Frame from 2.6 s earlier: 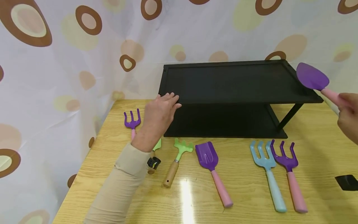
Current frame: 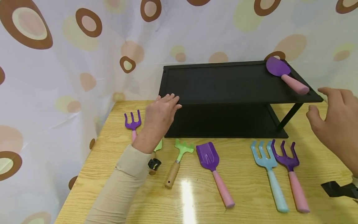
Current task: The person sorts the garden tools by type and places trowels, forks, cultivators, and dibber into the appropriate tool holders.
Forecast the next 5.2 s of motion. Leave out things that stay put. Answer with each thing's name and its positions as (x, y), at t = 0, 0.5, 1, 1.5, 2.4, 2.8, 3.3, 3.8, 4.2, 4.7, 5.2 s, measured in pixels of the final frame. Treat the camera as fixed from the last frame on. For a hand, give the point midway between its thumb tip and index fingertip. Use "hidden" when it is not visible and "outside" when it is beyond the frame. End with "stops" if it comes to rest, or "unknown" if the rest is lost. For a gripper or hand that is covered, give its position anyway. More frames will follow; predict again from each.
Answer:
purple fork with pink handle: (291, 172) (291, 172) (291, 172) (292, 171) (293, 171) (295, 166) (293, 153) (286, 142) (280, 137) (275, 133) (275, 134)

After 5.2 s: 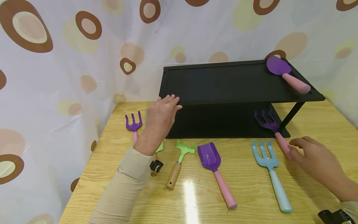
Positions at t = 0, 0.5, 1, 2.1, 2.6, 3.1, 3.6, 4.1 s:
purple fork with pink handle: (277, 133) (277, 133) (272, 125) (266, 113) stops
right hand: (289, 147) (290, 160) (283, 152) (274, 143) (272, 141) (279, 146) (276, 166) (271, 176)

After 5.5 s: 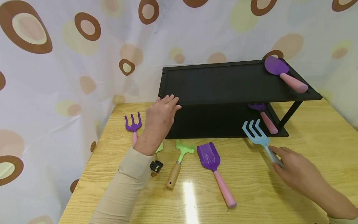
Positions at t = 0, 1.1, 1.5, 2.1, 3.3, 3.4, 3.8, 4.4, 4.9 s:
light blue garden fork: (267, 148) (246, 137) (241, 136) (241, 134) (240, 132) (239, 131) (238, 123) (234, 116) (232, 113)
right hand: (271, 154) (248, 141) (243, 140) (242, 138) (245, 159) (244, 156) (242, 148) (238, 143) (236, 142)

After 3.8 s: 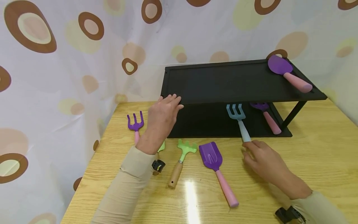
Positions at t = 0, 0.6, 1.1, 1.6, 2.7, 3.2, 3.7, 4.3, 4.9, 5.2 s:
light blue garden fork: (241, 123) (237, 116) (235, 113) stops
purple square shovel with pink handle: (218, 171) (218, 171) (218, 171) (218, 171) (218, 171) (218, 171) (226, 167) (245, 152) (257, 137) (259, 133)
right hand: (244, 148) (241, 143) (239, 142) (238, 145) (221, 182) (225, 181) (235, 177) (257, 165) (274, 150) (277, 144)

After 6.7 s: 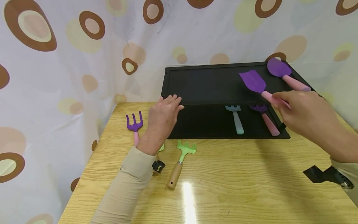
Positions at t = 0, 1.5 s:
purple square shovel with pink handle: (264, 93) (255, 80)
right hand: (275, 101) (259, 88)

